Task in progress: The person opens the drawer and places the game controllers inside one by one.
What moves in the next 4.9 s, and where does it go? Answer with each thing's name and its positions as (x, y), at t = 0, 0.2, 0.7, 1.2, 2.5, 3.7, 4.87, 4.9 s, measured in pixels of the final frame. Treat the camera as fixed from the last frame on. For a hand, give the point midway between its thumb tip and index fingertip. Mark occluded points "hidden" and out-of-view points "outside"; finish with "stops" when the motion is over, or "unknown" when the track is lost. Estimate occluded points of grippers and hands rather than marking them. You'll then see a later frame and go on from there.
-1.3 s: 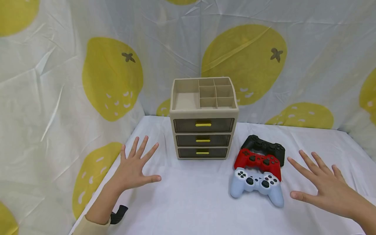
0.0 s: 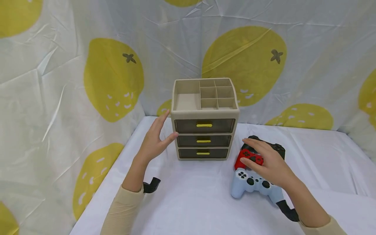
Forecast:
translucent gray drawer with yellow handle: (204, 125) (204, 125) (204, 125) (204, 125) (205, 136) (207, 149) (208, 157) (208, 157)
left hand: (177, 122) (178, 115) stops
right hand: (247, 151) (236, 143) (217, 131) (212, 126) (215, 138) (217, 153) (235, 174) (238, 174)

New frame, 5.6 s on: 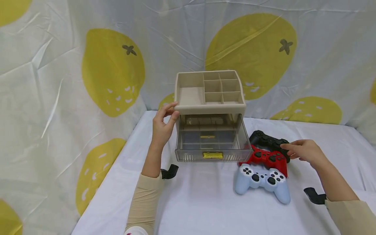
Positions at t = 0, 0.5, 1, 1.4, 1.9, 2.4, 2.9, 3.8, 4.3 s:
black game controller: (270, 142) (270, 142) (270, 141) (270, 141) (270, 141) (271, 139) (272, 140) (277, 135) (281, 129)
right hand: (289, 147) (288, 145) (287, 144) (285, 142) (284, 142) (285, 138) (287, 137) (296, 134) (302, 129)

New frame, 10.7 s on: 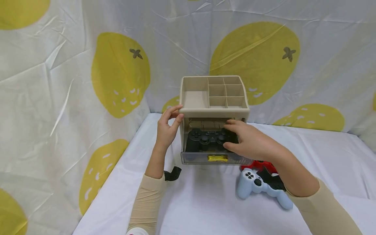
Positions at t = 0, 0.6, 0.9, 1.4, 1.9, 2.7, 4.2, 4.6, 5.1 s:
translucent gray drawer with yellow handle: (218, 157) (218, 157) (217, 157) (217, 157) (216, 150) (213, 137) (212, 124) stops

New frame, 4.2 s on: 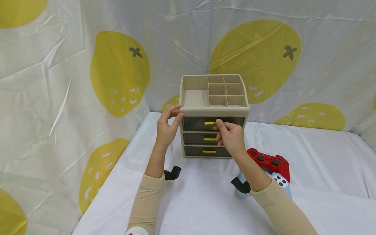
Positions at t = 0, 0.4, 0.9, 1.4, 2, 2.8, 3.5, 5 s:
translucent gray drawer with yellow handle: (210, 139) (210, 139) (211, 139) (211, 139) (211, 139) (212, 148) (212, 156) (213, 169)
right hand: (219, 126) (219, 136) (220, 141) (218, 141) (218, 141) (220, 150) (221, 160) (222, 175)

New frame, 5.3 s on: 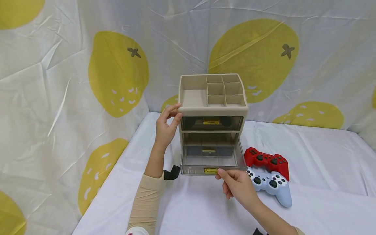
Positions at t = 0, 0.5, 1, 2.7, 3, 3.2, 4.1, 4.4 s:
red game controller: (267, 160) (267, 160) (267, 160) (268, 161) (270, 158) (271, 155) (277, 142) (271, 141)
right hand: (221, 176) (245, 181) (277, 166) (286, 158) unknown

